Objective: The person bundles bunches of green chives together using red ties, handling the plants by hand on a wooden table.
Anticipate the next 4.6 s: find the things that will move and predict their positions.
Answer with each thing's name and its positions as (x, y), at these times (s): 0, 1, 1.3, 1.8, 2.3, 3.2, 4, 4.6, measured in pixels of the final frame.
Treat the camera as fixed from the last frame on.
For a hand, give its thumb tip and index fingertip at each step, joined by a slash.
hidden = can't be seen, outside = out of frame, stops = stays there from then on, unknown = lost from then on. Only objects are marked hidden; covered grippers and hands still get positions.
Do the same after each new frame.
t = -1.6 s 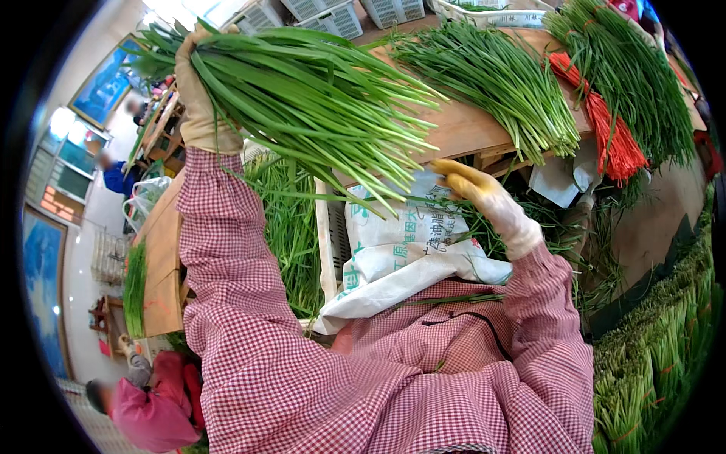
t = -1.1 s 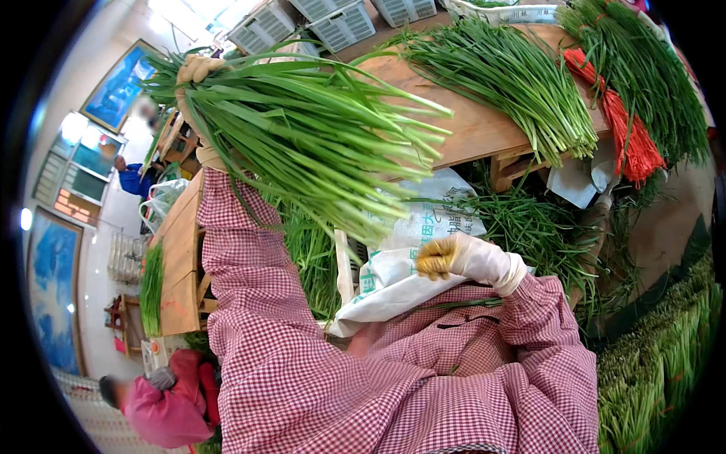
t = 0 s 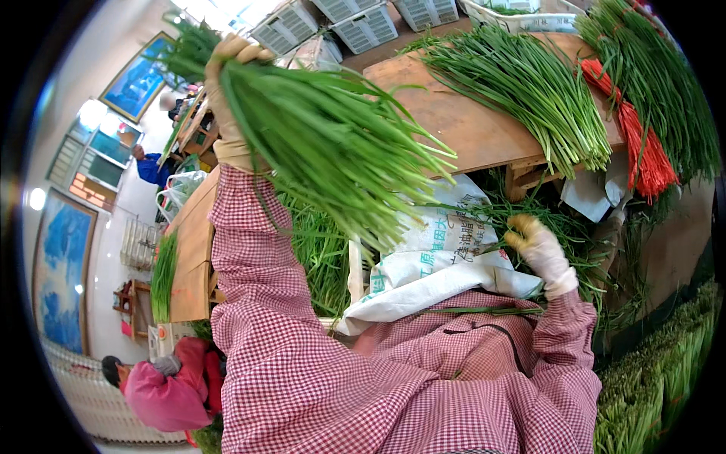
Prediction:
bunch of green chives: (312, 136) (495, 131) (495, 180) (394, 169) (379, 200) (356, 194) (366, 199) (359, 205)
left hand: (234, 41)/(239, 51) (536, 43)/(533, 12) (510, 55)/(532, 64) (325, 97)/(335, 96) (312, 157)/(321, 146) (266, 146)/(276, 130) (284, 146)/(298, 131) (268, 149)/(282, 131)
right hand: (509, 237)/(516, 221) (499, 73)/(483, 59) (482, 79)/(460, 91) (499, 216)/(478, 228) (478, 193)/(472, 199) (534, 215)/(524, 222) (457, 217)/(447, 196) (510, 240)/(508, 236)

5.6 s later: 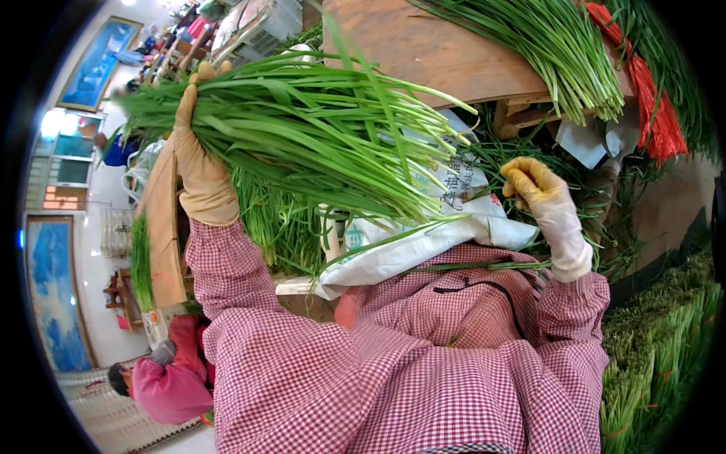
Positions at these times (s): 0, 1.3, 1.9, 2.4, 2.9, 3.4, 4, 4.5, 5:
bunch of green chives: (301, 131) (185, 48) (181, 36) (230, 12) (233, 23) outside (250, 18) (224, 28) (219, 51)
single chive stalk: hidden hidden hidden hidden (311, 82) (285, 84) (273, 86) (347, 121) hidden
right hand: (510, 173)/(503, 173) (487, 145)/(479, 146) (419, 183)/(431, 165) (377, 117)/(375, 93) (427, 150)/(435, 159) (361, 131)/(360, 88) (396, 102)/(361, 122) (486, 75)/(462, 82) (591, 45)/(586, 12)

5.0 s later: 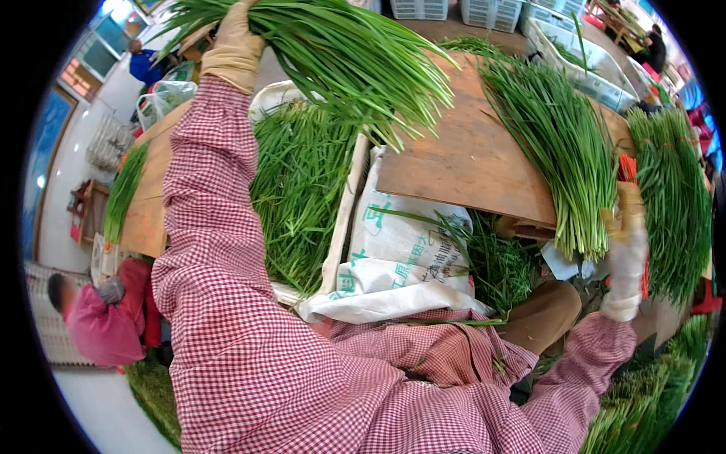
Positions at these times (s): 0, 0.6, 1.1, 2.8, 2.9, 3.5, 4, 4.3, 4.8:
bunch of green chives: (335, 54) (380, 66) (426, 70) (372, 55) (368, 55) (351, 75) (379, 71) (389, 67) (386, 85)
left hand: outside outside outside outside outside (289, 2)/outside outside outside outside
right hand: (611, 208)/(622, 182) (468, 204)/(465, 194) (457, 144)/(457, 132) (439, 178)/(438, 173) (435, 177)/(428, 178) (459, 215)/(457, 195) (467, 147)/(447, 142) (470, 140)/(450, 137) (480, 152)/(456, 152)

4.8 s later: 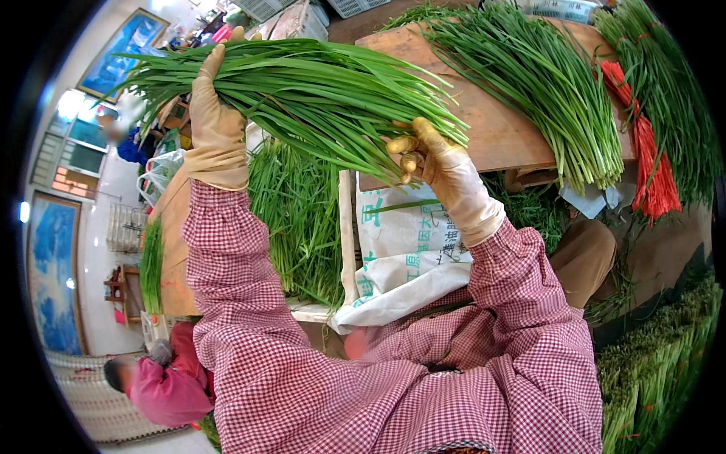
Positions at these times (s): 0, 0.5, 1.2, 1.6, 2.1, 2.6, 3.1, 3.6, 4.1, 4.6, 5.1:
bunch of green chives: (312, 96) (275, 99) (283, 117) (292, 122) (262, 131) (278, 158) (271, 157) (270, 169) (284, 183) (282, 187) (278, 193)
left hand: (218, 46)/(238, 31) (175, 74)/(191, 60) (181, 93)/(194, 76) (186, 90)/(203, 72) (165, 111)/(177, 88) (167, 125)/(177, 99) (166, 143)/(171, 117) (176, 149)/(180, 131) (184, 153)/(191, 133) (183, 162)/(188, 141) (172, 170)/(177, 149)
right hand: (424, 121)/(402, 132) (479, 246)/(489, 245) (398, 150)/(380, 139) (398, 156)/(382, 151) (475, 233)/(479, 216) (362, 224)/(356, 193) (417, 193)/(409, 178) (444, 227)/(447, 226) (397, 192)/(402, 183) (442, 211)/(441, 194) (465, 224)/(468, 215)

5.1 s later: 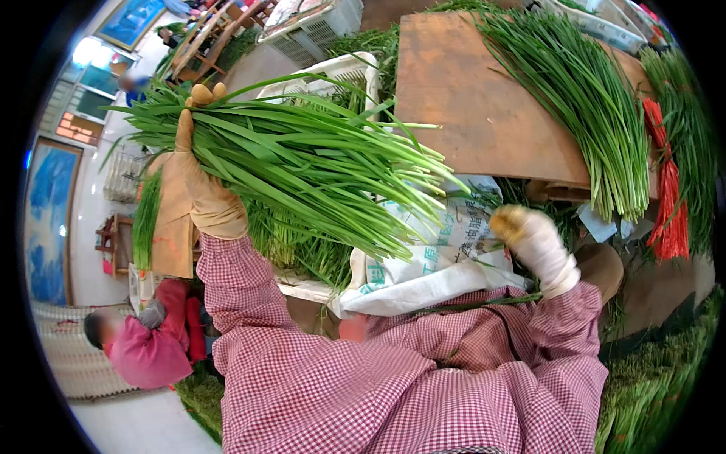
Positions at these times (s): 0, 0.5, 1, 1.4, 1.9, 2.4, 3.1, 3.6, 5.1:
bunch of green chives: (301, 161) (309, 173) (304, 177) (319, 167) (324, 167) (333, 166) (319, 154) (313, 164) (303, 150)
left hand: (184, 121)/(193, 98) (186, 118)/(200, 92) (189, 123)/(199, 105) (207, 105)/(223, 82) (208, 104)/(222, 77) (215, 103)/(231, 77) (211, 105)/(229, 77) (211, 125)/(230, 89) (172, 104)/(186, 73)
right hand: (490, 225)/(493, 216) (442, 148)/(433, 138) (502, 251)/(499, 246) (446, 170)/(438, 142) (528, 119)/(502, 141) (541, 144)/(511, 124) (426, 160)/(424, 163) (415, 172)/(415, 175) (493, 225)/(492, 213)

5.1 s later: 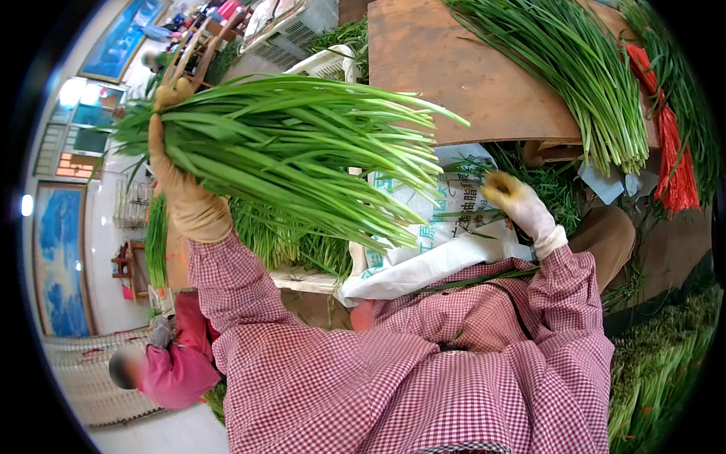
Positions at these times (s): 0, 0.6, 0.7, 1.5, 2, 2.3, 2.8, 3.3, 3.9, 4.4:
bunch of green chives: (284, 145) (287, 125) (291, 123) (277, 134) (276, 99) (291, 82) (297, 56) (317, 53) (383, 55) (451, 87)
left hand: (156, 125)/(165, 95) (165, 95)/(176, 66) (163, 97)/(172, 68) (150, 116)/(158, 85) (150, 73)/(167, 40) (166, 37)/(190, 11) (176, 7)/outside outside outside outside
right hand: (488, 195)/(487, 184) (420, 133)/(401, 122) (421, 133)/(401, 124) (478, 154)/(454, 153) (458, 132)/(439, 122) (441, 118)/(415, 125) (453, 108)/(437, 85) (435, 107)/(438, 101) (543, 50)/(507, 22) (514, 143)/(485, 148)

